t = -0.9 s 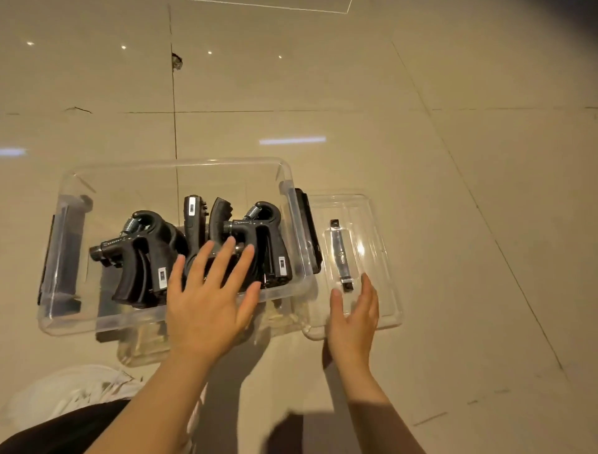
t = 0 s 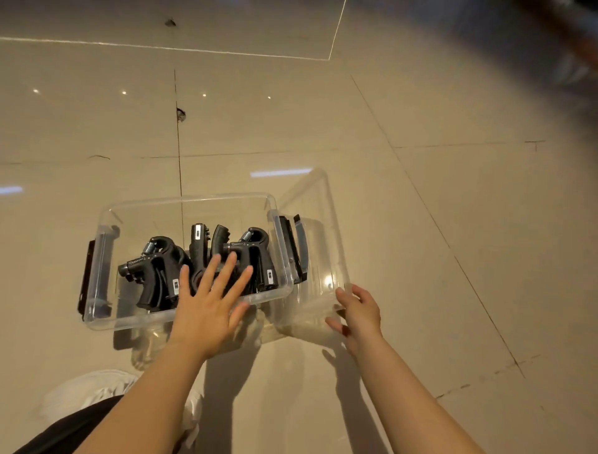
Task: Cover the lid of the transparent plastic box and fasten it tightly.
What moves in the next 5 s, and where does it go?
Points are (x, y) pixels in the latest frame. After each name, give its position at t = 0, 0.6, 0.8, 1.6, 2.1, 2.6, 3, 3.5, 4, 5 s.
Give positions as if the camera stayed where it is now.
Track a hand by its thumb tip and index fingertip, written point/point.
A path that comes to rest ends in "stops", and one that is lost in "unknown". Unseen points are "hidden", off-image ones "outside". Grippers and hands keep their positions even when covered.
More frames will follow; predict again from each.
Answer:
transparent plastic lid with black handle: (310, 255) (318, 298) (287, 244) (211, 267) (191, 252) (190, 254) (196, 263) (197, 260) stops
transparent plastic box of hand grippers: (189, 270) (189, 270) (189, 270) (189, 270) (189, 270) (189, 270) (189, 270) (189, 270) (189, 270) (204, 270)
left hand: (247, 299)/(245, 267) (198, 305)/(190, 248) (157, 312)/(146, 246) (184, 372)/(192, 326) (170, 313)/(147, 281) (163, 305)/(145, 262) (231, 288)/(217, 257) (228, 289)/(216, 260) (228, 287)/(216, 260) (231, 286)/(222, 261)
right hand: (337, 292)/(345, 286) (318, 338)/(330, 328) (299, 331)/(320, 305) (275, 329)/(272, 295) (242, 300)/(239, 259) (232, 312)/(243, 263) (238, 361)/(243, 308) (274, 285)/(308, 259) (276, 285)/(298, 257) (252, 255)/(270, 226)

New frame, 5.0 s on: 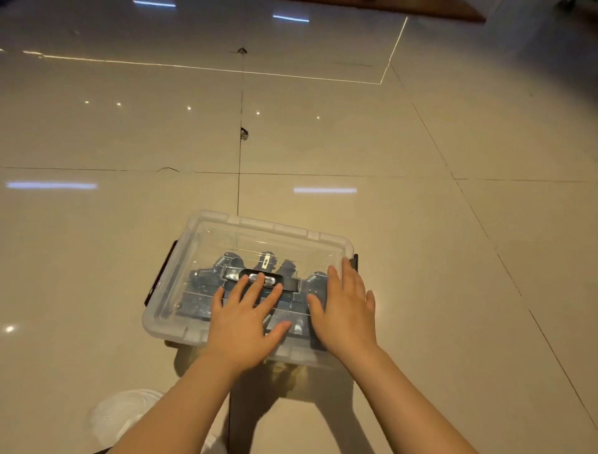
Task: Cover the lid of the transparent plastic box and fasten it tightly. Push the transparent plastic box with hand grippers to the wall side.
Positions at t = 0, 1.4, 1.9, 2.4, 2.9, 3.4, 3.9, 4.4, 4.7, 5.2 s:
transparent plastic lid with black handle: (257, 285) (266, 284) (263, 284) (259, 281) (259, 373) outside hidden hidden hidden hidden
transparent plastic box of hand grippers: (258, 295) (266, 294) (263, 293) (255, 291) (249, 384) outside hidden hidden hidden hidden
left hand: (287, 319)/(278, 289) (172, 293)/(173, 261) (224, 318)/(230, 274) (222, 313)/(230, 276) (201, 375)/(251, 338) outside unknown
right hand: (312, 289)/(331, 259) (279, 291)/(295, 263) (276, 292)/(289, 274) (269, 285)/(286, 273) (257, 398)/(290, 386) outside unknown

